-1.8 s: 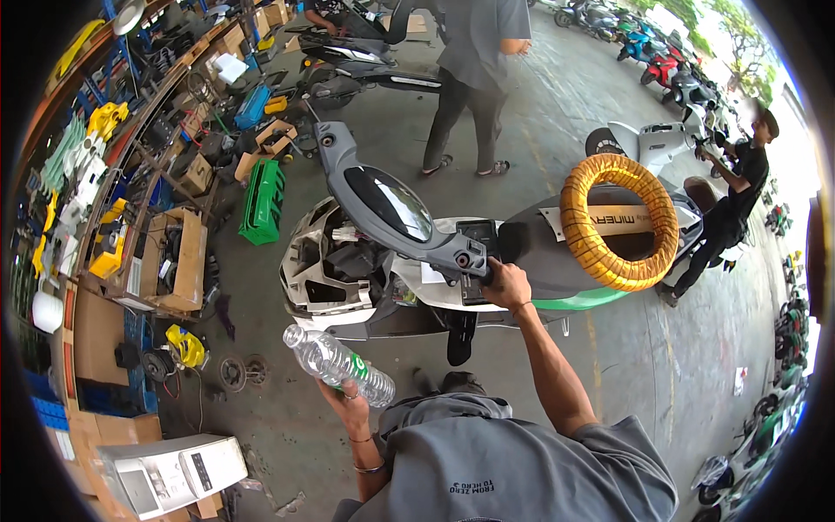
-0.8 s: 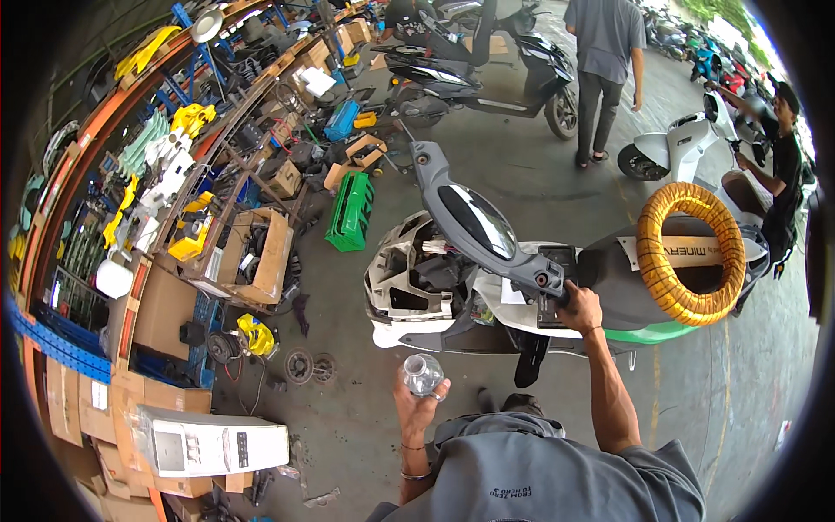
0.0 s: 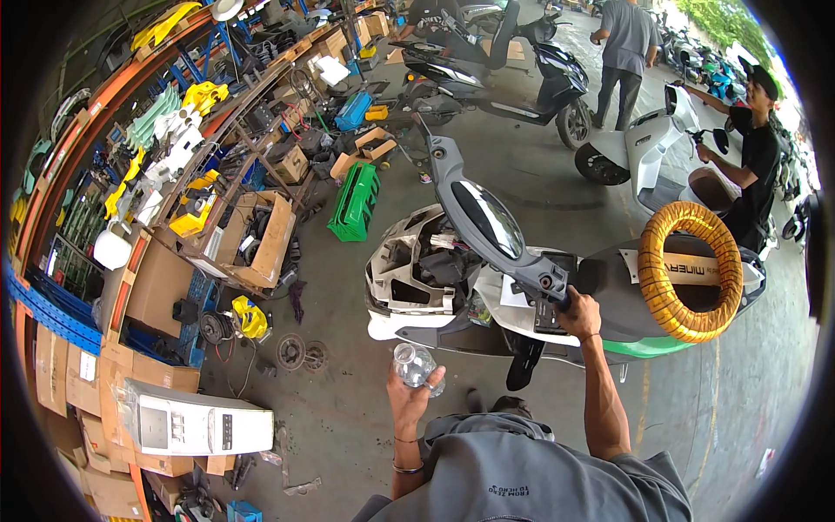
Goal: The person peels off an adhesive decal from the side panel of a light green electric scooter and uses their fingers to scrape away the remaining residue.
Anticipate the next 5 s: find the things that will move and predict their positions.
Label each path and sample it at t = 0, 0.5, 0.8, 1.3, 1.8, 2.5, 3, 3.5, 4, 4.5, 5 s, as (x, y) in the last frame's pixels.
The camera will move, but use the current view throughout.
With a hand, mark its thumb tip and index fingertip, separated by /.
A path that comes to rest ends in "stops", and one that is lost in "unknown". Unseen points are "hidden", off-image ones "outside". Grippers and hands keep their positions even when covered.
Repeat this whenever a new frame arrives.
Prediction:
clear plastic water bottle with green label: (417, 368) (422, 361) (395, 347) (334, 331) (247, 432) outside hidden hidden hidden (276, 311) (380, 448)
left hand: (442, 372)/(422, 360) (447, 367)/(426, 354) (426, 347)/(399, 334) (392, 329)/(299, 261) (322, 384)/(124, 335) unknown

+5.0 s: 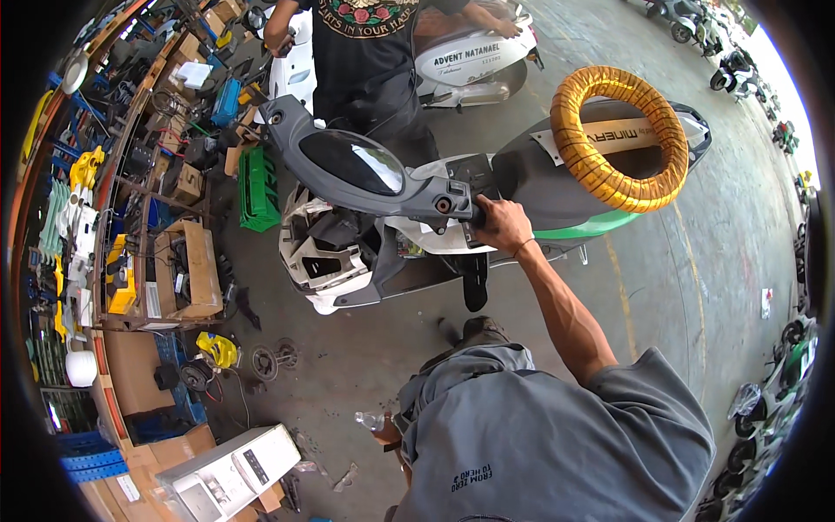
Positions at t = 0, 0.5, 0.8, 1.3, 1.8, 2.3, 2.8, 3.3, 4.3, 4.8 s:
clear plastic water bottle with green label: (376, 422) (386, 416) (379, 403) (388, 395) stops
left hand: (388, 411)/(373, 416) (393, 405)/(380, 412) (393, 394)/(379, 402) (402, 387)/(387, 397) stops

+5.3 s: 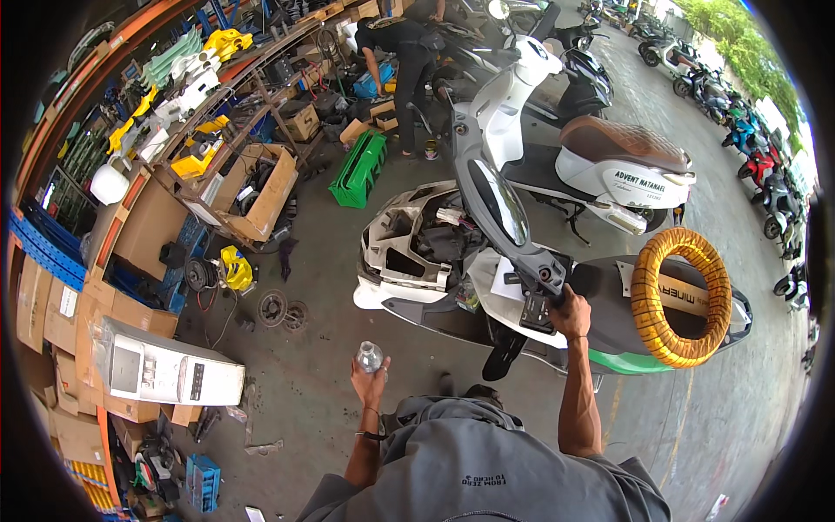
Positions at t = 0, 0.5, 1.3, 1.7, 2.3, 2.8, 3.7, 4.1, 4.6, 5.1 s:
clear plastic water bottle with green label: (370, 358) (352, 261) (190, 341) hidden hidden (121, 446) (358, 416) (363, 414) (371, 413) (372, 413)
left hand: (388, 361)/(366, 356) (386, 260)/(338, 229) (206, 199)/(63, 107) unknown

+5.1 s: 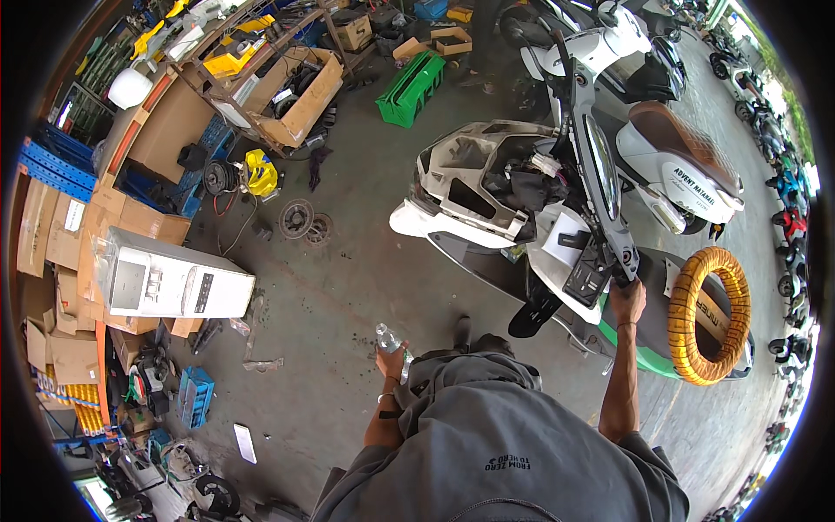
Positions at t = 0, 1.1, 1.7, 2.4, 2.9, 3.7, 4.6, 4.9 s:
clear plastic water bottle with green label: (393, 350) (393, 350) (410, 362) (414, 374) (307, 353) (272, 246) (286, 213) (287, 213)
left hand: (404, 344)/(386, 343) (408, 350)/(387, 349) (427, 370)/(403, 358) (425, 383)/(408, 358) (324, 367)/(304, 346) (261, 358)/(264, 368) (253, 365)/(261, 378) (258, 369)/(265, 382)
right hand: (615, 280)/(625, 275) (614, 282)/(623, 273) (604, 290)/(628, 275) (420, 376)/(418, 352) (309, 358)/(297, 342) (281, 255)/(277, 241) (289, 216)/(294, 203) (288, 211)/(293, 200)

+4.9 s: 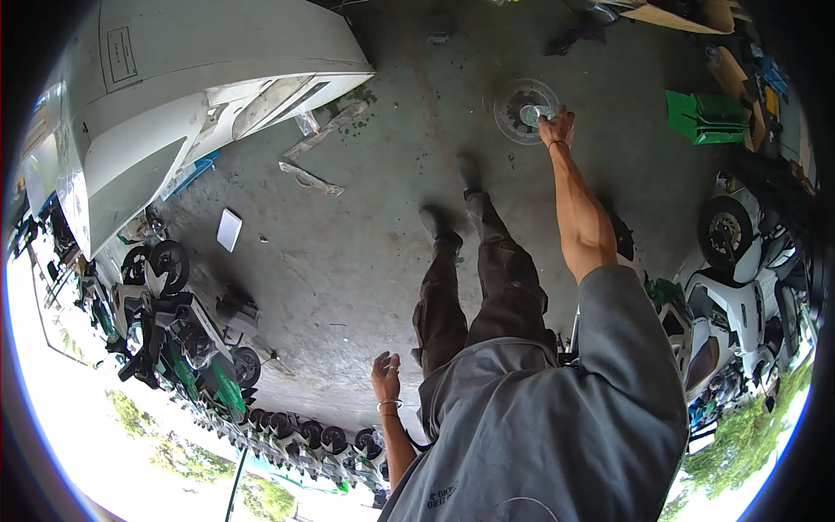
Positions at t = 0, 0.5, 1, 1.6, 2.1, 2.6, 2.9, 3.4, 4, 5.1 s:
left hand: (396, 356)/(388, 353) (406, 361)/(399, 358) (410, 361)/(405, 357) (439, 377)/(444, 373) (419, 392)/(424, 386) (395, 404)/(399, 400) (383, 412)/(386, 408) (348, 430)/(349, 427) (319, 425)/(322, 423) (258, 408)/(261, 407)
right hand: (541, 117)/(558, 109) (538, 115)/(554, 106) (516, 174)/(536, 156) (413, 260)/(416, 258) (357, 332)/(355, 324) (310, 411)/(308, 406) (319, 393)/(316, 386) (306, 401)/(304, 394) (274, 409)/(273, 405) (222, 394)/(221, 391)

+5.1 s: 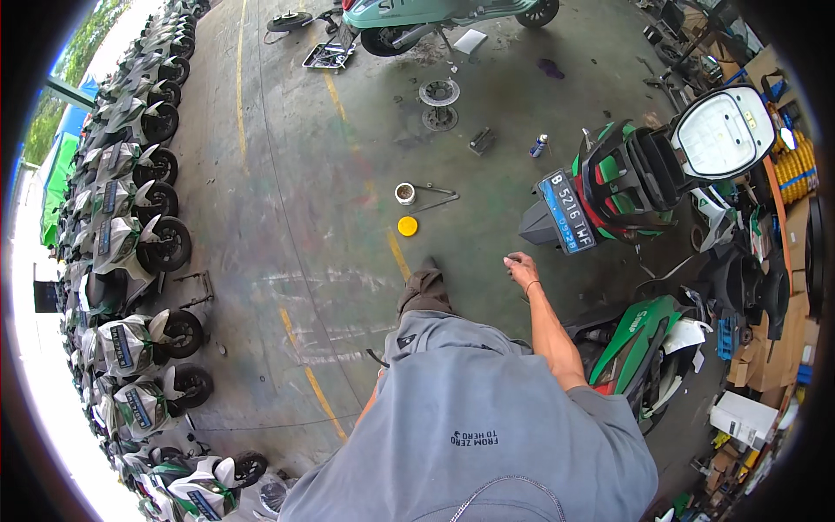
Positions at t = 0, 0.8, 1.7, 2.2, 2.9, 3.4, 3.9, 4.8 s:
left hand: (394, 347)/(389, 352) (393, 132)/(389, 142) (382, 55)/(383, 63) (389, 55)/(389, 63) (423, 27)/(416, 33) (402, 57)/(387, 56) (401, 54)/(391, 54) (402, 51)/(398, 51)
right hand: (506, 260)/(509, 258) (506, 172)/(509, 178) (484, 55)/(491, 65) (472, 34)/(479, 39) (478, 31)/(481, 33) (477, 34)/(482, 30) (461, 25)/(463, 20) outside

